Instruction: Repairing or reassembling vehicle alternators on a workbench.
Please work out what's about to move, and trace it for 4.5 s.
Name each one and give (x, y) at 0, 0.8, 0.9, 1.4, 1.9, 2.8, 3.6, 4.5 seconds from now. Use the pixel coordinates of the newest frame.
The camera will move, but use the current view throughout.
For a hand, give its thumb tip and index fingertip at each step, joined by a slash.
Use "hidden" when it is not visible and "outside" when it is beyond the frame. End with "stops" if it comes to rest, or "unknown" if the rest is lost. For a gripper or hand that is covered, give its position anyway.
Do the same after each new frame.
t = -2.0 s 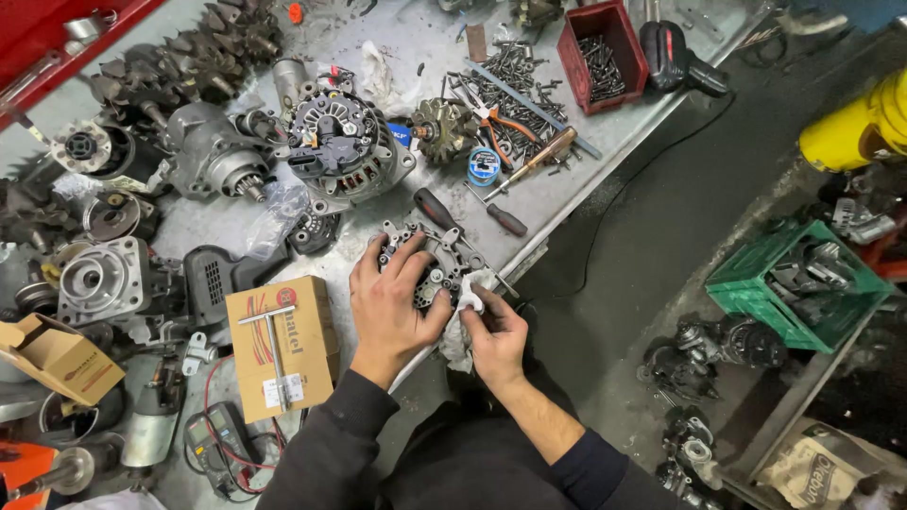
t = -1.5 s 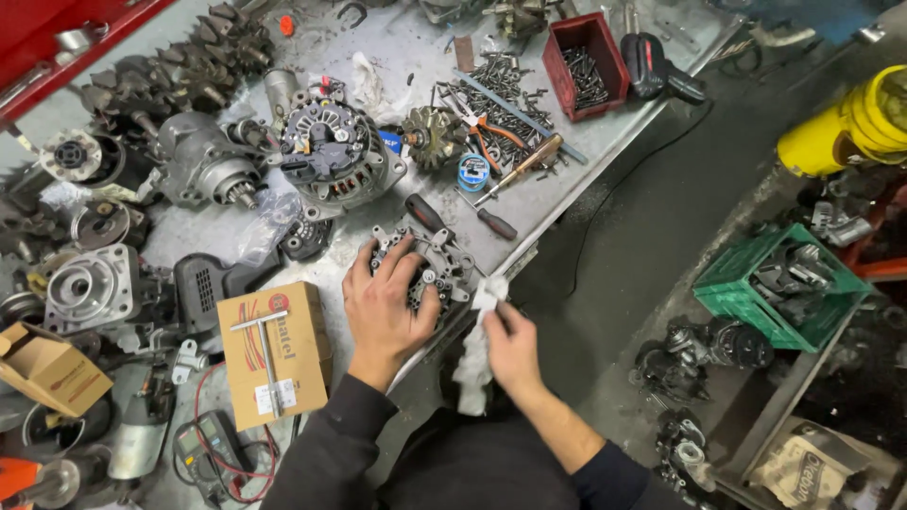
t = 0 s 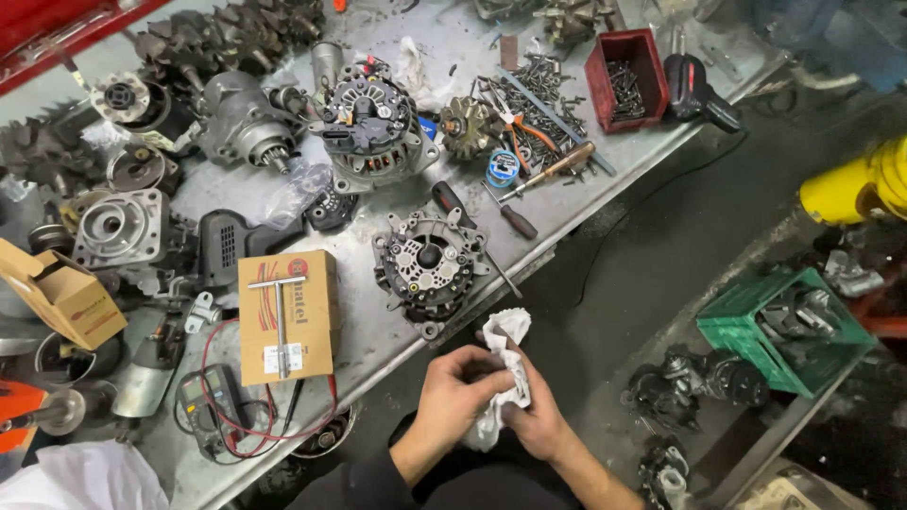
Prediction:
open alternator with white rectifier plate: (429, 269) (430, 264) (440, 266) (442, 260) (440, 256) (440, 256) (444, 259) (433, 259)
white cleaning rag: (503, 371) (511, 318) (503, 314) (483, 320) (512, 304) (512, 328) (495, 338) (533, 366)
left hand: (510, 378)/(505, 368) (449, 290)/(425, 231) (455, 312)/(435, 226) (460, 317)/(433, 211) (458, 316)/(438, 209) (465, 313)/(429, 208) (474, 311)/(427, 210) (461, 307)/(412, 213)
right hand: (494, 398)/(494, 337) (523, 302)/(517, 290) (505, 293)/(499, 289) (482, 273)/(478, 273) (480, 269)/(482, 262) (491, 270)/(492, 269) (490, 279)/(486, 279) (522, 325)/(514, 325)

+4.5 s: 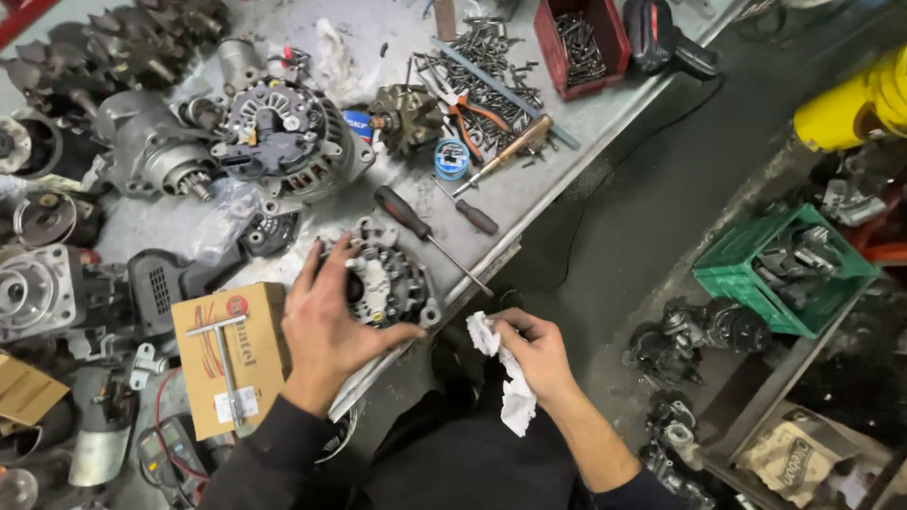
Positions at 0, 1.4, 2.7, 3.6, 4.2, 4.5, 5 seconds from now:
open alternator with white rectifier plate: (380, 280) (322, 307) (320, 287) (314, 287) (315, 289) (319, 286) (297, 301)
white cleaning rag: (507, 371) (425, 326) (386, 287) (357, 288) (357, 279) (355, 268) (495, 346)
left hand: (416, 331)/(345, 237) (328, 364)/(262, 287) (354, 336)/(294, 255) (346, 323)/(292, 251) (347, 330)/(293, 252) (348, 325)/(292, 253) (302, 339)/(249, 262)
right hand: (492, 330)/(484, 330) (418, 314)/(418, 298) (349, 270)/(346, 264) (366, 327)/(347, 317) (350, 310)/(336, 303) (343, 303)/(336, 295) (487, 292)/(486, 290)

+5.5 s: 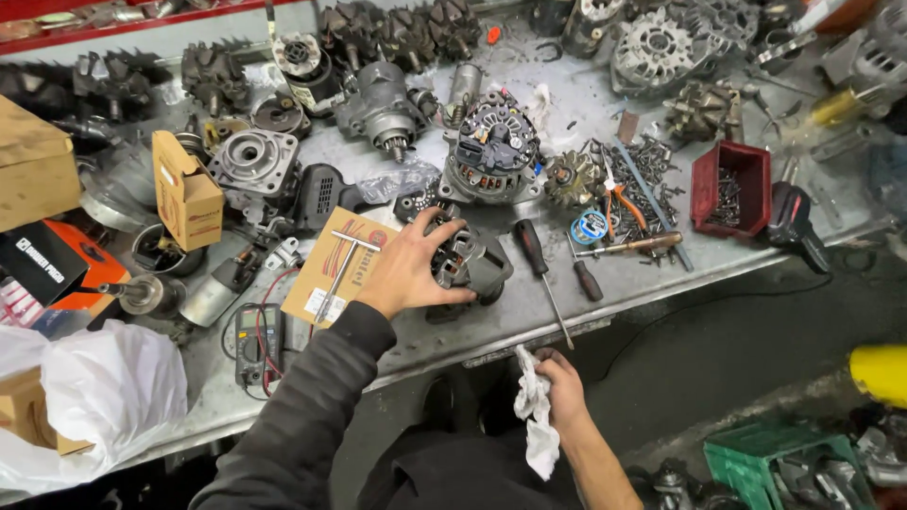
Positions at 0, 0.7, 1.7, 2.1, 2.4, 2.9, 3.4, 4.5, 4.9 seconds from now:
open alternator with white rectifier plate: (463, 265) (487, 274) (508, 296) (517, 304) (511, 300) (502, 296) (500, 297) (503, 298) (510, 298)
white cleaning rag: (536, 411) (517, 373) (532, 363) (539, 382) (546, 387) (542, 356) hidden (549, 360) (548, 356)
left hand: (469, 299)/(461, 223) (523, 279)/(498, 235) (562, 318)/(517, 252) (484, 361)/(486, 243) (496, 356)/(487, 252) (505, 354)/(485, 260) (506, 352)/(484, 259) (512, 352)/(481, 266) (519, 348)/(485, 266)
right hand: (537, 367)/(533, 362) (530, 326)/(527, 318) (541, 313)/(541, 303) (540, 326)/(539, 318) (552, 347)/(556, 338) (534, 365)/(533, 347) (536, 368)/(533, 348) (542, 347)/(552, 329) (540, 354)/(548, 333)

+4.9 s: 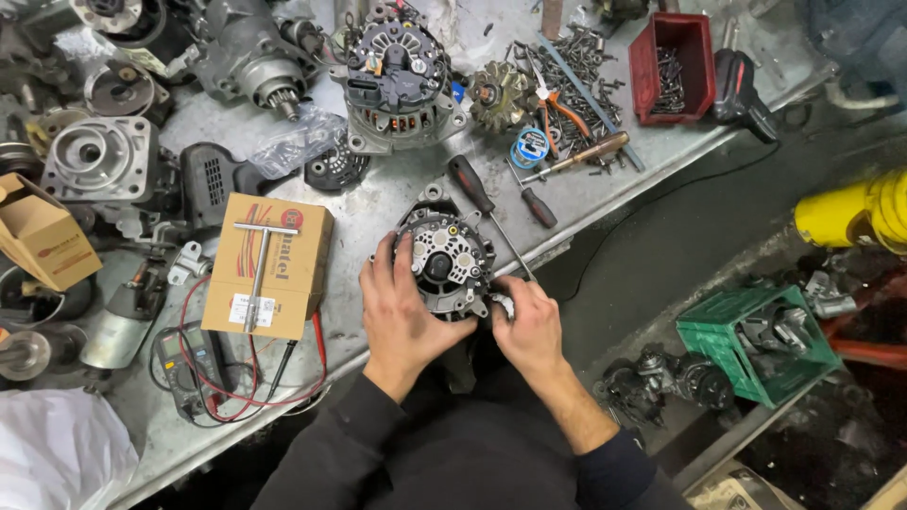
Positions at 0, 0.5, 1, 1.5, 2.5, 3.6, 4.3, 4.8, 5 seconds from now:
open alternator with white rectifier plate: (442, 262) (441, 266) (442, 261) (440, 260) (450, 256) (463, 257) (464, 269) (475, 270) (474, 267)
white cleaning rag: (503, 305) (503, 308) (509, 284) (508, 282) (560, 283) (506, 332) (530, 335) (498, 385) (501, 379)
left hand: (467, 311)/(405, 234) (467, 318)/(407, 235) (468, 316)/(407, 235) (469, 314)/(403, 232) (472, 314)/(407, 234) (465, 325)/(411, 236) (443, 329)/(416, 227) (445, 329)/(416, 226) (452, 326)/(413, 227)
right hand: (494, 304)/(497, 281) (496, 302)/(499, 279) (503, 286)/(505, 263) (500, 291)/(501, 262) (507, 310)/(499, 300) (497, 288)/(515, 305) (533, 293)/(540, 289) (482, 340)/(480, 331) (491, 342)/(485, 333)

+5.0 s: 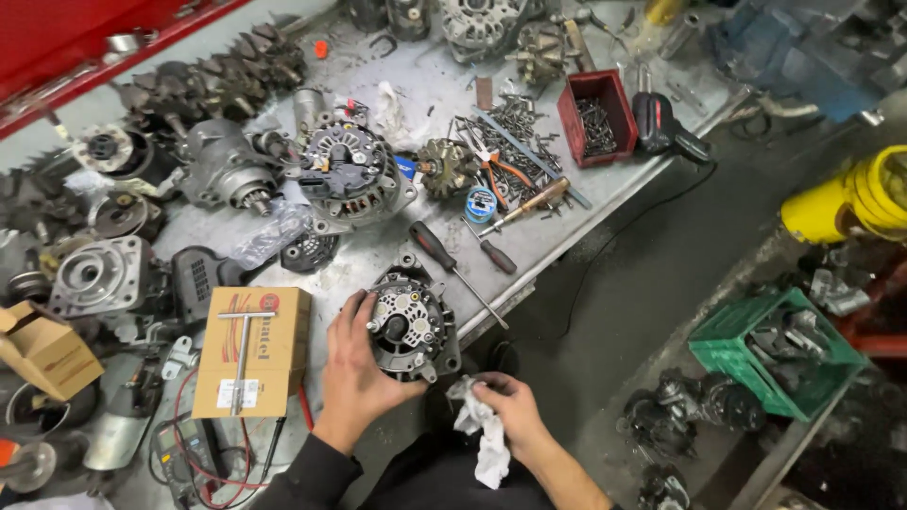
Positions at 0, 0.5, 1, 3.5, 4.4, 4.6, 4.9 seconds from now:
open alternator with white rectifier plate: (407, 326) (397, 314) (386, 290) stops
white cleaning rag: (482, 429) (532, 329) (420, 100) stops
left hand: (420, 381)/(371, 295) (388, 360)/(340, 313) (336, 303)/(312, 297) outside outside outside outside
right hand: (475, 392)/(469, 385) (524, 300)/(525, 292) (389, 324)/(388, 264) unknown

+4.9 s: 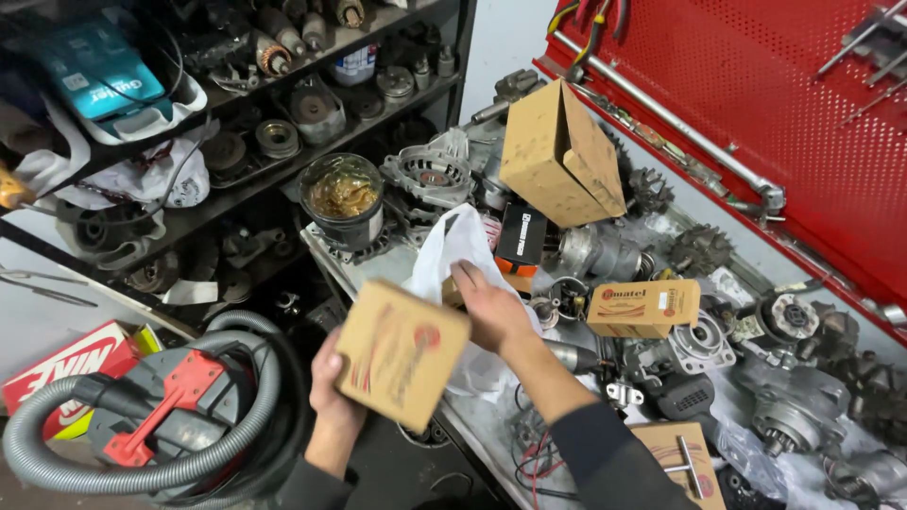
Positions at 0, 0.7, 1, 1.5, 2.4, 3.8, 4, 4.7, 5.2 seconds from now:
flat square Matel cardboard box: (398, 354) (444, 384) (460, 331) (490, 307) (505, 312) stops
small deep Matel cardboard box: (455, 290) (478, 289) (616, 359) (645, 423) outside outside outside outside outside
left hand: (336, 359)/(360, 325) (423, 374)/(420, 341) (418, 326)/(421, 306) (521, 377)/(503, 321) outside outside outside outside outside
right hand: (466, 315)/(453, 271) (480, 280)/(518, 248) (647, 359)/(635, 303) (642, 440)/(672, 391) outside outside outside outside outside

